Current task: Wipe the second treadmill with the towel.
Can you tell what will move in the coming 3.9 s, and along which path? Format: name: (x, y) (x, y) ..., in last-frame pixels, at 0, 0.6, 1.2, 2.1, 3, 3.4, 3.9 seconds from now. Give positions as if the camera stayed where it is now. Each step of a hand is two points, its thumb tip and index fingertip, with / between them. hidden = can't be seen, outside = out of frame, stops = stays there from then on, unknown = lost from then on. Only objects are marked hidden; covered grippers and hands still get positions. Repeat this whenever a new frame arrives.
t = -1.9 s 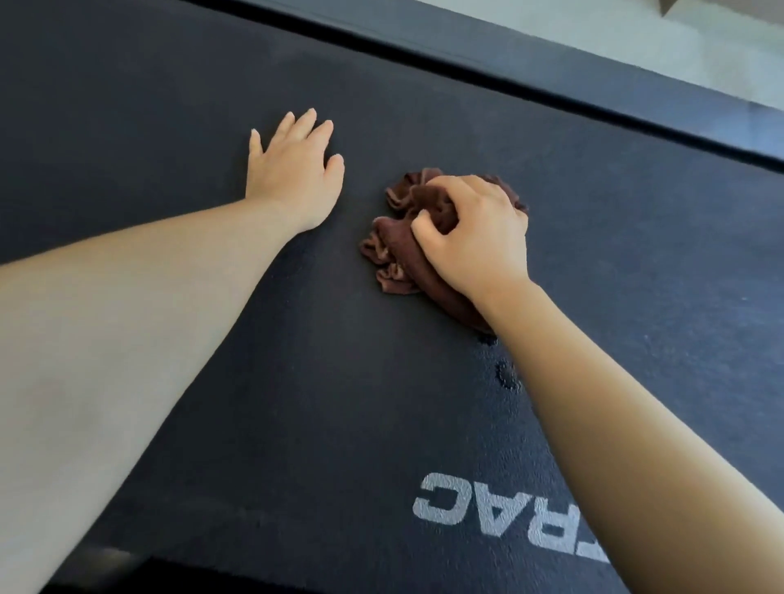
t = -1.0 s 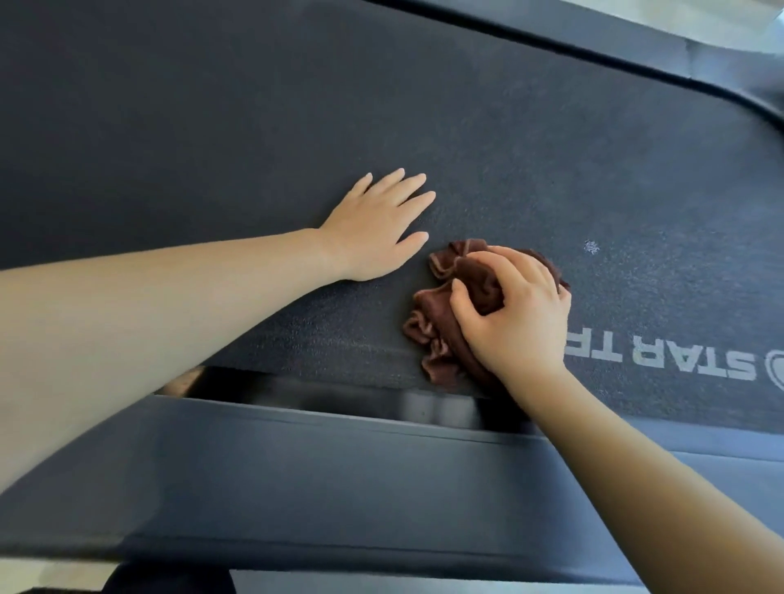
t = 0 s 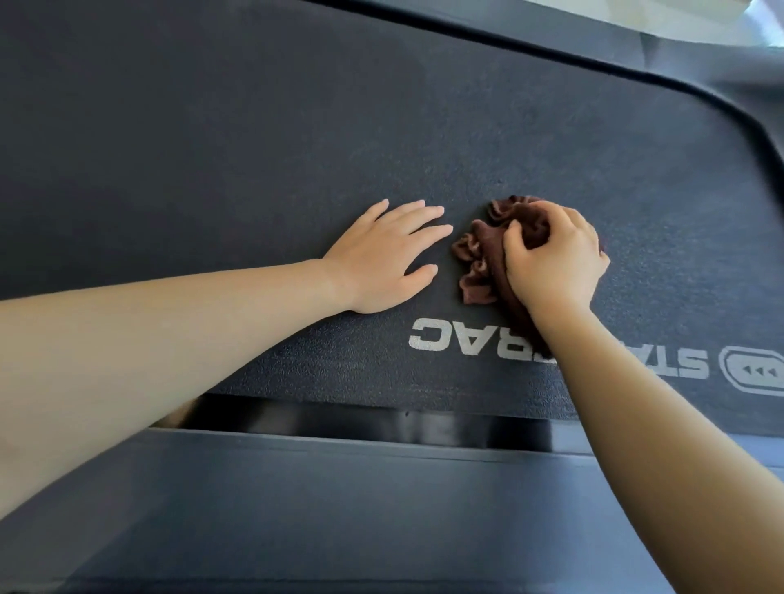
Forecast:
brown towel: (521, 255) (524, 290) (522, 254) (481, 107) (464, 80) (539, 168) (537, 107)
left hand: (433, 263)/(449, 221) (435, 263)/(450, 221) (435, 246)/(450, 205) (408, 103)/(398, 68) (407, 105)/(394, 72) (444, 126)/(449, 99) (471, 106)/(464, 74)
right hand: (517, 219)/(522, 207) (495, 273)/(531, 233) (493, 247)/(518, 220) (457, 82)/(467, 78) (442, 53)/(452, 46) (524, 146)/(536, 139) (526, 77)/(525, 78)

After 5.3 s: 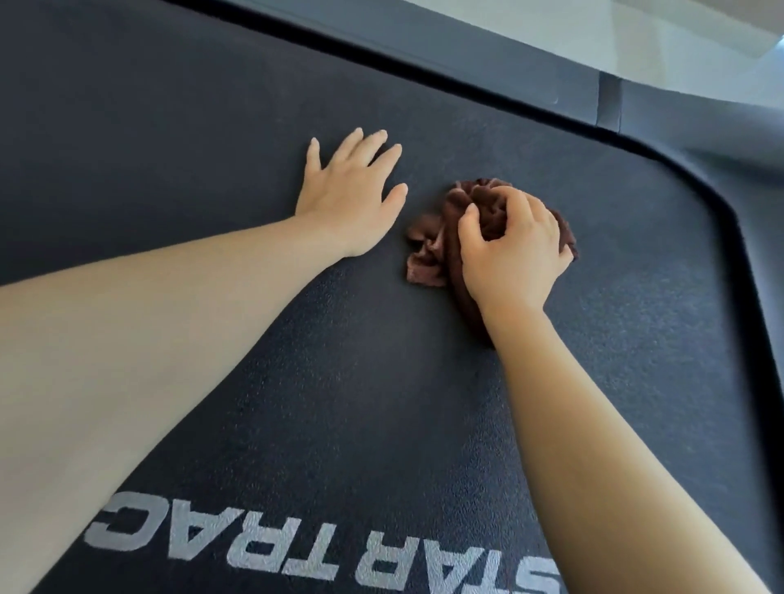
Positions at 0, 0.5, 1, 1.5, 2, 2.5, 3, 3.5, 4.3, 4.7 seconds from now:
brown towel: (484, 242) (494, 147) (498, 262) (492, 487) (434, 584) outside outside (699, 570) (694, 424) (659, 457)
left hand: (401, 183)/(394, 141) (401, 184)/(400, 142) (402, 180)/(401, 143) (402, 418)/(426, 351) (384, 430)/(418, 388) (487, 484)/(524, 433) (596, 490)/(641, 459) (594, 475)/(635, 435) (578, 364)/(592, 317) (561, 339)/(591, 309)
right hand: (474, 204)/(484, 196) (484, 104)/(495, 104) (487, 228)/(500, 214) (467, 465)/(492, 427) (378, 560)/(432, 519) (619, 575)/(655, 568) (682, 568)/(711, 564) (696, 536)/(716, 521) (684, 393)/(696, 375) (636, 430)/(648, 406)

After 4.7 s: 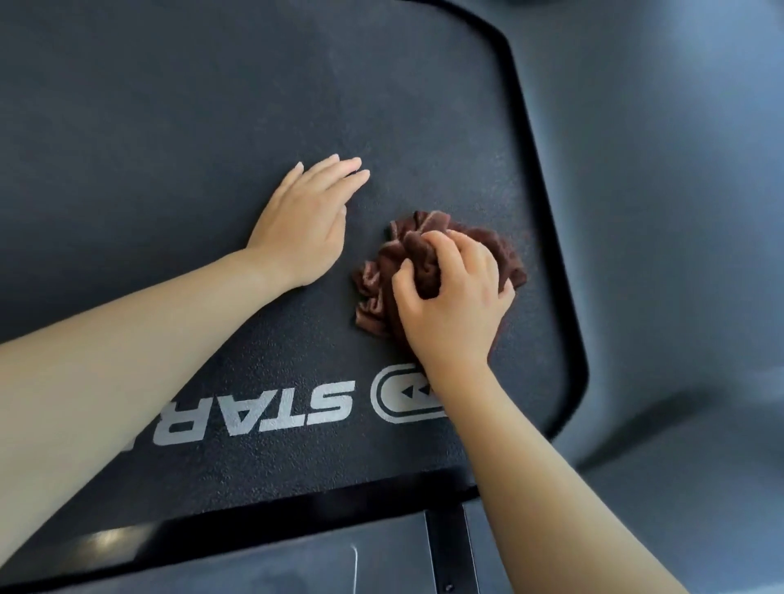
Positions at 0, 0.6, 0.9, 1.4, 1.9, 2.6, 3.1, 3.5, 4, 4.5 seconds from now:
brown towel: (431, 279) (432, 210) (430, 152) (405, 63) (402, 132) (372, 101) (356, 42) (363, 64) (459, 224) (458, 114)
left hand: (336, 202)/(362, 167) (344, 181)/(352, 138) (324, 80)/(310, 42) (313, 74)/(301, 35) (310, 74)/(301, 36) (279, 75)/(271, 38) (275, 77)/(271, 45) (279, 75)/(266, 39) (338, 131)/(310, 86) (363, 138)/(327, 83)
right hand: (405, 261)/(418, 239) (410, 184)/(418, 168) (409, 121)/(413, 110) (383, 28)/(390, 17) (376, 108)/(381, 95) (343, 68)/(349, 52) (324, 1)/outside (337, 30)/(345, 16) (439, 200)/(446, 181) (440, 79)/(445, 65)

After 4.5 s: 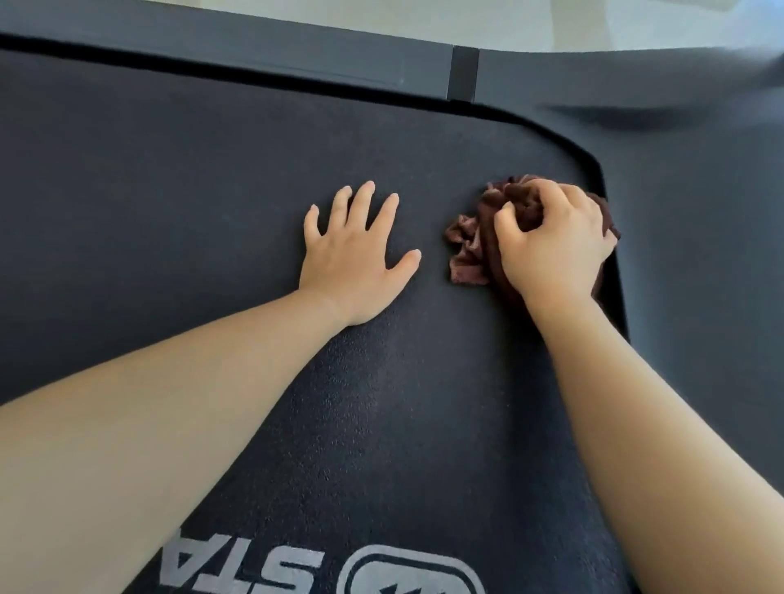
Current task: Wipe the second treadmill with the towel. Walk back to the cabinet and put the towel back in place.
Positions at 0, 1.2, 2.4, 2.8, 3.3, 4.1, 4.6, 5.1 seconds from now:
brown towel: (527, 236) (336, 447) outside hidden hidden hidden hidden hidden
left hand: (413, 249)/(390, 191) (266, 336)/(291, 291) outside unknown
right hand: (509, 201)/(519, 185) (280, 430)/(305, 388) outside unknown

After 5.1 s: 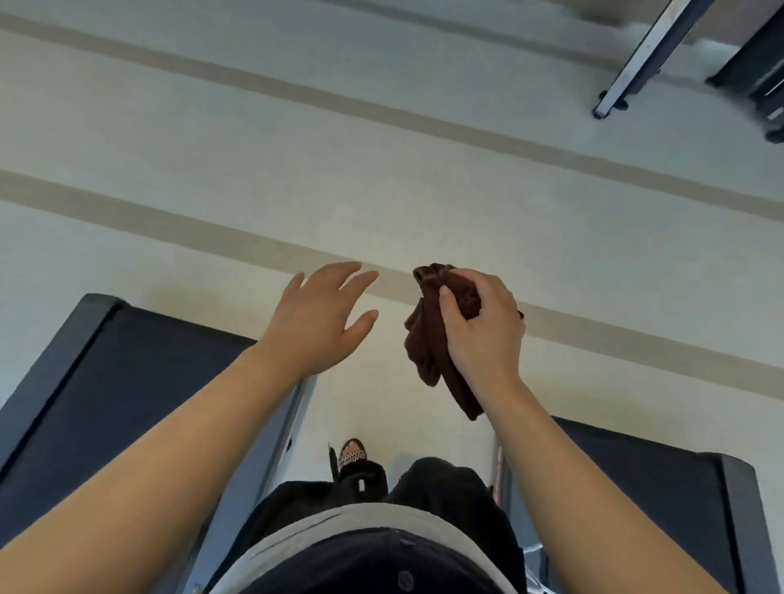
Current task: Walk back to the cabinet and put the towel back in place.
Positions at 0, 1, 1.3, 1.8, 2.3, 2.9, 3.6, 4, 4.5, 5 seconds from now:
brown towel: (448, 328) outside outside outside outside outside outside outside outside outside
left hand: (372, 310)/(372, 268) outside outside outside outside outside outside outside outside outside
right hand: (447, 288)/(448, 273) outside outside outside outside outside outside outside outside outside

